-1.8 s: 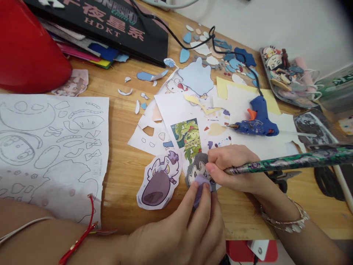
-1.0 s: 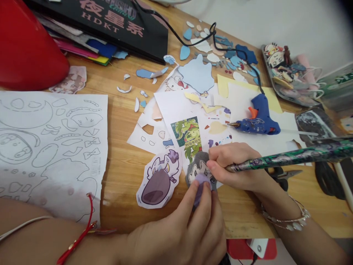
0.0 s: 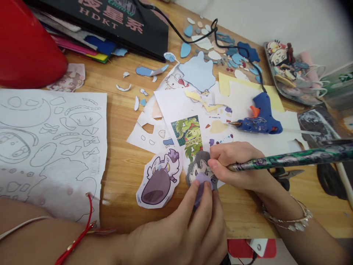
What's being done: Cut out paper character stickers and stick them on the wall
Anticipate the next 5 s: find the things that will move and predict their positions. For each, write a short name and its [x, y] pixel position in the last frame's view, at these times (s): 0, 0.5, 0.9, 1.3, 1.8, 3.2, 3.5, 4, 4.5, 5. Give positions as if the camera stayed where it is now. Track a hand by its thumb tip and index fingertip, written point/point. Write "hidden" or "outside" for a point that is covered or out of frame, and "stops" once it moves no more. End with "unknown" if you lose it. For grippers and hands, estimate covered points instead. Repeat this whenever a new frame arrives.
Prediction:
green and purple patterned pen: [288, 159] [292, 136] [327, 118] [329, 115] [299, 151] [296, 162] [291, 165] [295, 160] [293, 165] [293, 164]
left hand: [211, 247]/[223, 216] [208, 247]/[224, 216] [205, 261]/[229, 226] outside/[222, 228] [219, 238]/[228, 213] [215, 238]/[225, 213] [214, 240]/[224, 213] [215, 240]/[225, 212] [215, 242]/[226, 214] [210, 233]/[227, 212]
right hand: [209, 160]/[233, 174] [230, 139]/[247, 151] [263, 113]/[284, 129] [260, 119]/[276, 137] [209, 164]/[236, 176] [205, 164]/[229, 177] [204, 165]/[229, 178] [207, 162]/[231, 175] [205, 163]/[228, 180] [206, 163]/[229, 179]

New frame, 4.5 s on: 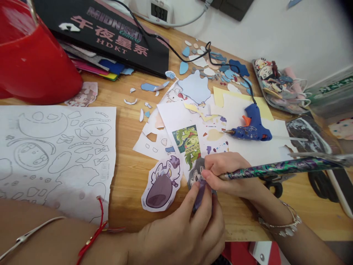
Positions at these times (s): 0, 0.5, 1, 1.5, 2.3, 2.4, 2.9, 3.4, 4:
green and purple patterned pen: [275, 169] [275, 167] [273, 169] [272, 166] [273, 166] [274, 170] [272, 167] [276, 166] [272, 157]
left hand: [214, 242]/[223, 216] [209, 234]/[224, 214] [213, 240]/[222, 216] [211, 238]/[222, 216] [211, 242]/[224, 218] [211, 243]/[224, 218] [214, 241]/[223, 215] [208, 249]/[222, 217] [211, 247]/[223, 216]
right hand: [203, 168]/[224, 183] [204, 168]/[224, 182] [202, 167]/[222, 182] [203, 168]/[225, 181] [204, 167]/[224, 180] [204, 167]/[224, 181] [204, 168]/[226, 179] [205, 167]/[227, 178] [206, 170]/[230, 178]

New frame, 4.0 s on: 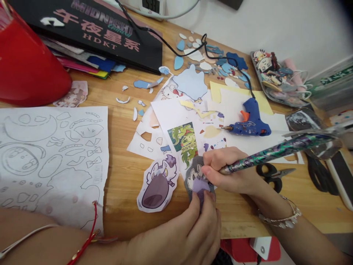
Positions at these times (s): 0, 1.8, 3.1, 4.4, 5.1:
green and purple patterned pen: [270, 154] [282, 127] hidden [269, 164] [270, 169]
left hand: [209, 247]/[221, 214] outside/[219, 239] outside/[241, 255] [210, 239]/[228, 221] [214, 237]/[227, 220]
right hand: [203, 168]/[228, 176] [235, 128]/[251, 144] unknown

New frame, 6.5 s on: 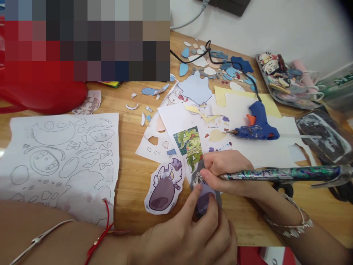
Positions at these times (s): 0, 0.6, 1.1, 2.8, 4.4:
green and purple patterned pen: [277, 174] [284, 156] [284, 167] [283, 166] [330, 187]
left hand: [221, 245]/[232, 225] [210, 248]/[230, 228] [212, 245]/[229, 226] [216, 243]/[230, 224] unknown
right hand: [201, 168]/[220, 182] [216, 161]/[239, 172] [209, 162]/[229, 175] [210, 164]/[233, 175] [233, 176]/[253, 178]

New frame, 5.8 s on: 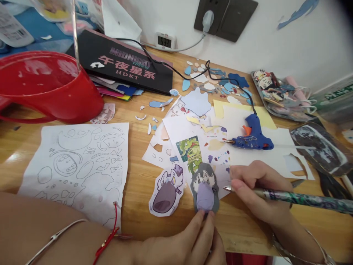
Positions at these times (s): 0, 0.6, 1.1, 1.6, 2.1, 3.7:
green and purple patterned pen: [292, 198] [283, 198] [278, 192] [272, 203] [259, 210] [285, 196]
left hand: outside/[221, 241] outside/[222, 240] [207, 264]/[218, 239] [206, 260]/[218, 235] [203, 250]/[218, 232] [207, 264]/[218, 240]
right hand: [230, 184]/[253, 192] [212, 195]/[234, 203] [209, 192]/[229, 203] [201, 187]/[219, 203] [199, 187]/[221, 204] [220, 188]/[240, 201]

